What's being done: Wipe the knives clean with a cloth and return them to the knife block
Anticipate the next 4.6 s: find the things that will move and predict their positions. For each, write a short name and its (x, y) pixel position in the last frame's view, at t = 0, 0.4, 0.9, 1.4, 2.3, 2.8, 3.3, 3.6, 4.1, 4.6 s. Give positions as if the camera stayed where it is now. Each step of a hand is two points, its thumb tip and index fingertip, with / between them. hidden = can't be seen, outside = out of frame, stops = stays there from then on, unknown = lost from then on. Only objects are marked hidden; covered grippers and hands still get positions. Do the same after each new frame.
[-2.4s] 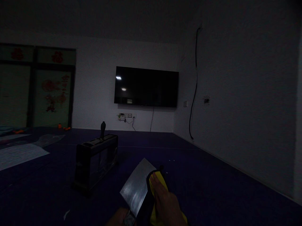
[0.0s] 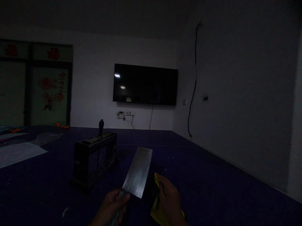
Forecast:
yellow cloth with black trim: (159, 200) (159, 200) (160, 198) (154, 199) (153, 199) (155, 196) (153, 198) (153, 198) (154, 193) (155, 192)
left hand: (129, 192)/(126, 199) (128, 193)/(126, 206) (130, 196)/(127, 203) (130, 198)/(129, 203) (130, 194)/(126, 208) (131, 198)/(130, 205) (130, 197)/(128, 206) (130, 197)/(129, 204) (132, 200)/(129, 206) (131, 202)/(129, 205)
right hand: (162, 186)/(155, 175) (161, 186)/(154, 176) (160, 186)/(154, 175) (149, 203)/(139, 197) (146, 203)/(135, 195) (152, 199)/(139, 186) (148, 203)/(136, 195) (149, 203)/(135, 192) (154, 197)/(142, 176) (156, 197)/(143, 177)

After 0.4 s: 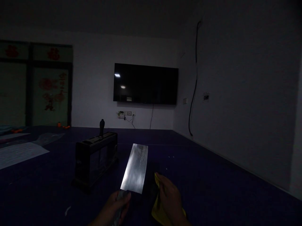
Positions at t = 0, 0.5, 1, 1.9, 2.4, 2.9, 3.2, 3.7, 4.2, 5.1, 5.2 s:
steel cleaver: (134, 175) (133, 179) (135, 179) (134, 178) (136, 179) (134, 179) (134, 179) (136, 180) (137, 182) (142, 188) (142, 188)
yellow cloth with black trim: (160, 200) (161, 197) (155, 199) (154, 199) (156, 196) (154, 198) (154, 197) (155, 192) (156, 191) (160, 191) (160, 191)
left hand: (129, 192)/(127, 205) (131, 196)/(128, 203) (131, 197)/(130, 203) (131, 193)/(127, 208) (132, 198)/(130, 204) (131, 197)/(128, 206) (131, 197)/(130, 204) (133, 200)/(130, 205) (132, 201)/(130, 204) (133, 214)/(131, 210) (133, 215)/(130, 210)
right hand: (162, 185)/(154, 176) (161, 185)/(155, 174) (150, 203)/(140, 197) (147, 202)/(136, 194) (152, 198)/(139, 186) (149, 203)/(136, 194) (149, 202)/(136, 191) (155, 196)/(142, 175) (157, 197)/(143, 177) (162, 186)/(155, 167) (163, 185)/(157, 166)

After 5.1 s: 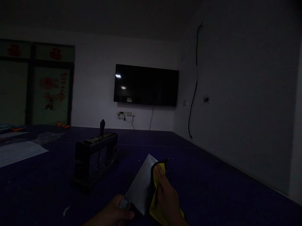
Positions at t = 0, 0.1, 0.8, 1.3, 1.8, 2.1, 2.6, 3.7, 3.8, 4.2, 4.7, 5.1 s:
yellow cloth with black trim: (159, 193) (160, 193) (159, 192) (157, 193) (153, 194) (150, 197) (150, 198) (160, 191) (160, 191) (156, 193) stops
left hand: (132, 215)/(130, 211) (132, 217)/(129, 211) (132, 217)/(128, 214) (132, 213)/(129, 212) (131, 210)/(128, 209) (131, 210)/(127, 209) (131, 211)/(129, 208) (135, 220)/(133, 216) (136, 220)/(131, 217) (134, 217)/(131, 214) (134, 218)/(132, 215) (134, 215)/(131, 213)
right hand: (162, 188)/(155, 169) (163, 187)/(156, 168) (163, 187)/(158, 167) (161, 189)/(153, 171) (153, 200)/(139, 186) (147, 205)/(132, 197) (146, 206)/(131, 198) (162, 185)/(156, 168) (162, 184)/(156, 168) (159, 189)/(151, 172) (161, 192)/(149, 174) (161, 193)/(149, 174)

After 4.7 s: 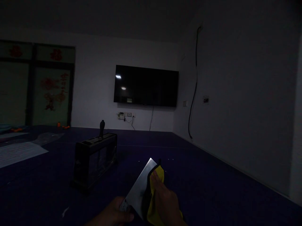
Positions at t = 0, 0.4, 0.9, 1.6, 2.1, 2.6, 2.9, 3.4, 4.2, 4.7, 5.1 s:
yellow cloth with black trim: (156, 195) (157, 195) (150, 197) (148, 201) (148, 200) (148, 200) (149, 200) (151, 196) (149, 198) (149, 199) (151, 197)
right hand: (161, 193)/(149, 175) (161, 194)/(149, 175) (148, 206)/(135, 194) (141, 210)/(130, 201) (142, 211)/(129, 198) (142, 211)/(129, 197) (143, 210)/(131, 198) (151, 205)/(135, 186) (143, 208)/(131, 192) (141, 208)/(131, 194) (150, 204)/(136, 186)

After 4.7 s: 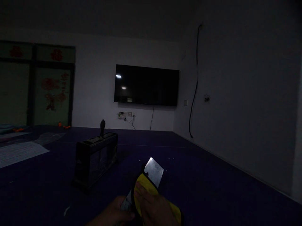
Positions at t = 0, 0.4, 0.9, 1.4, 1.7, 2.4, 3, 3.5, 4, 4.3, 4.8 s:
steel cleaver: (143, 190) (143, 191) (143, 192) (143, 193) (144, 193) (143, 193) (144, 194) (144, 194) (145, 196) stops
yellow cloth with black trim: (150, 198) (152, 196) (155, 194) (157, 193) (157, 194) (156, 193) (159, 191) stops
left hand: (135, 217)/(134, 214) (134, 219)/(133, 216) (136, 222)/(132, 216) (135, 221)/(131, 217) (136, 221)/(131, 218) (136, 223)/(133, 219) (137, 222)/(135, 218) (136, 222)/(133, 220) (138, 224)/(137, 222) outside outside/(134, 225)
right hand: (142, 207)/(132, 193) (151, 203)/(137, 185) (157, 198)/(142, 178) (161, 195)/(146, 174) (160, 195)/(147, 174) (159, 196)/(146, 176) (161, 186)/(153, 168) (161, 185)/(155, 169) (161, 186)/(154, 171) (161, 184)/(155, 169) (160, 183)/(156, 169)

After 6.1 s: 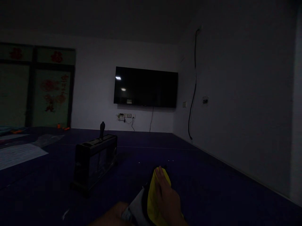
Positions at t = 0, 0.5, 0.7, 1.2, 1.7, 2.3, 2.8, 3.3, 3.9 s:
steel cleaver: (145, 202) (145, 201) (144, 201) (145, 202) (143, 197) (141, 195) (138, 188) (137, 188) (140, 192)
yellow cloth with black trim: (159, 196) (158, 197) (157, 197) (158, 195) (159, 196) (159, 196) (157, 197) (153, 200) (149, 202)
left hand: outside outside outside outside (134, 224)/(131, 223) (134, 222)/(132, 218) (130, 212)/(129, 214) (132, 211)/(129, 213) (133, 218)/(134, 214)
right hand: (159, 184)/(155, 170) (159, 190)/(152, 173) (157, 192)/(149, 175) (160, 188)/(154, 171) (160, 187)/(155, 170) (160, 188)/(156, 171) (158, 192)/(147, 175) (150, 207)/(136, 192) (143, 213)/(130, 199)

